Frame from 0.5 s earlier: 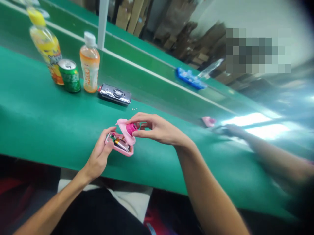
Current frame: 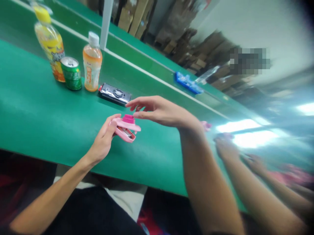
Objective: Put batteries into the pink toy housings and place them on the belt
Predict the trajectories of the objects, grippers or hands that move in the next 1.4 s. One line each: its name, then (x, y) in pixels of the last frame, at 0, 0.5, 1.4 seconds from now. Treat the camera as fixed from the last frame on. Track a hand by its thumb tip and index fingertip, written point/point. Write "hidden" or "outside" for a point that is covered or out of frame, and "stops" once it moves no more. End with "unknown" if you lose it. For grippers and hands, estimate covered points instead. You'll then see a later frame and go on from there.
pink toy camera housing: (125, 128) (127, 127) (128, 138)
left hand: (116, 119)/(121, 116) (120, 122)/(121, 120) (124, 131)/(121, 128)
right hand: (132, 118)/(129, 117) (135, 128)/(126, 128) (145, 139)/(137, 134)

